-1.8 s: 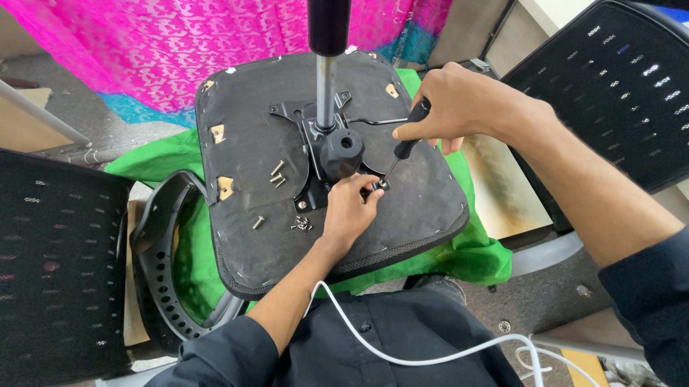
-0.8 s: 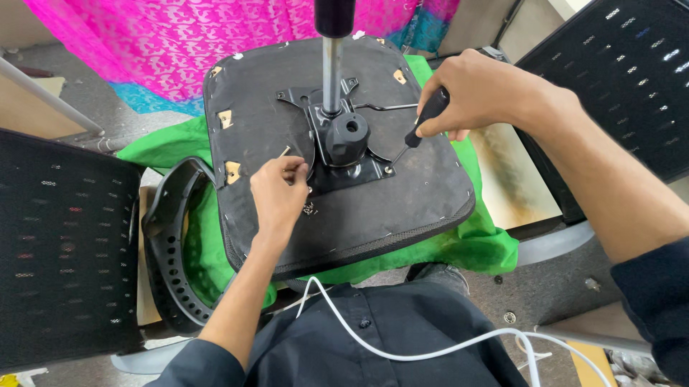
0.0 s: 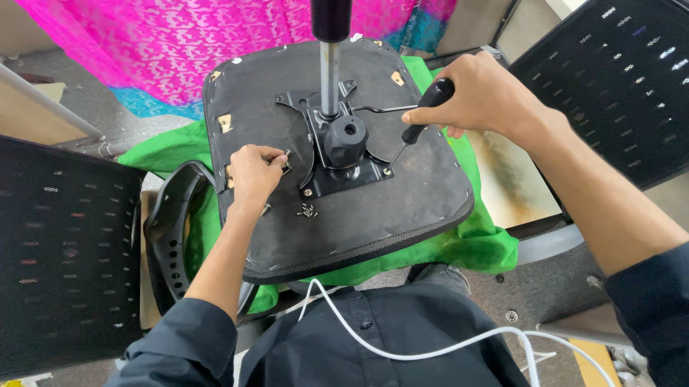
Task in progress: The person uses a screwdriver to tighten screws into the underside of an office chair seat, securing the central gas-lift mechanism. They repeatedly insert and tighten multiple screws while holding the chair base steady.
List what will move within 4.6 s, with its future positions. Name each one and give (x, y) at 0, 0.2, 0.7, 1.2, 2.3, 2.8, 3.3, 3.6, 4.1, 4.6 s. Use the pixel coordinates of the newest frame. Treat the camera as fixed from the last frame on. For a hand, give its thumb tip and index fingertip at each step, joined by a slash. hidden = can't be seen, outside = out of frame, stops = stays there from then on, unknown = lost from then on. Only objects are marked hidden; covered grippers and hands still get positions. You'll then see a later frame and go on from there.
black-handled screwdriver: (413, 130) (419, 132) (437, 117) (433, 168) (402, 113) (383, 108) (384, 110) (387, 87) (379, 82) (379, 82)
long metal screw: (286, 155) (286, 155) (286, 155) (324, 134) (363, 67) (352, 72) (355, 82) (351, 63) (339, 71) (337, 74)
left hand: (283, 156)/(279, 152) (278, 156)/(277, 150) (292, 171)/(287, 169) (316, 138)/(319, 131) (311, 56)/(311, 50) (315, 39)/(322, 56) stops
right hand: (410, 119)/(442, 119) (416, 119)/(437, 109) (455, 76)/(459, 90) (394, 131)/(396, 133) (370, 69)/(381, 71) (355, 73)/(357, 75) (356, 82)/(359, 86) (355, 66)/(358, 67) (346, 78)/(342, 72) (344, 78)/(336, 77)

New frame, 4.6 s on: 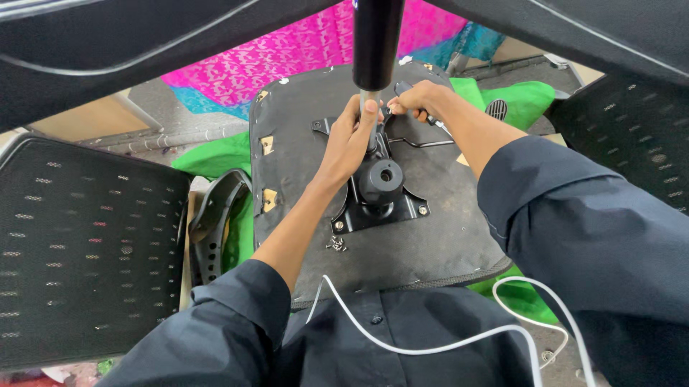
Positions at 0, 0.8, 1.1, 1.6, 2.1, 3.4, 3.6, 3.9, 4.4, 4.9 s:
black-handled screwdriver: (430, 117) (426, 108) (436, 114) (429, 114) (429, 113) (402, 50) (401, 56) (402, 55) (401, 57) (407, 57)
left hand: (372, 103)/(379, 106) (375, 105)/(380, 106) (370, 150)/(365, 120) (355, 157)/(357, 135) (352, 156)/(353, 135) (347, 152)/(345, 134) stops
right hand: (394, 111)/(386, 109) (394, 104)/(400, 99) (393, 106)/(398, 102) (388, 107)/(403, 92) (386, 110)/(395, 97) (399, 23)/(411, 31) (397, 31)/(412, 31) (400, 31)/(414, 32) (398, 37)/(412, 35) (407, 33)/(420, 32)

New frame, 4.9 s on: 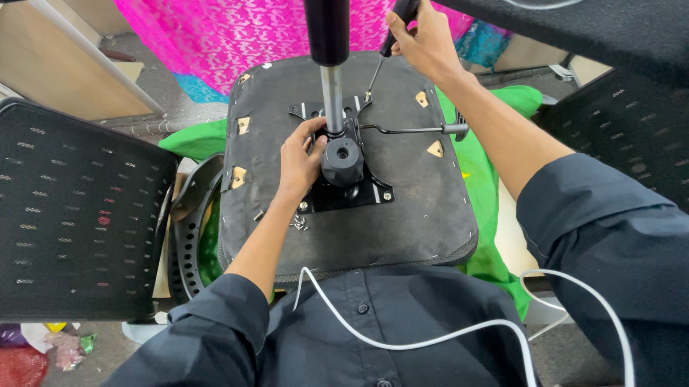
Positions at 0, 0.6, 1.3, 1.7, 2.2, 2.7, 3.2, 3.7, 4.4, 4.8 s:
right hand: (389, 17)/(403, 18) (389, 19)/(405, 9) (386, 17)/(402, 20) (389, 20)/(405, 24) (388, 16)/(403, 20) (372, 29)/(396, 22) (386, 45)/(395, 39) (386, 46)/(394, 28) (381, 51)/(396, 39) (377, 53)/(386, 33)

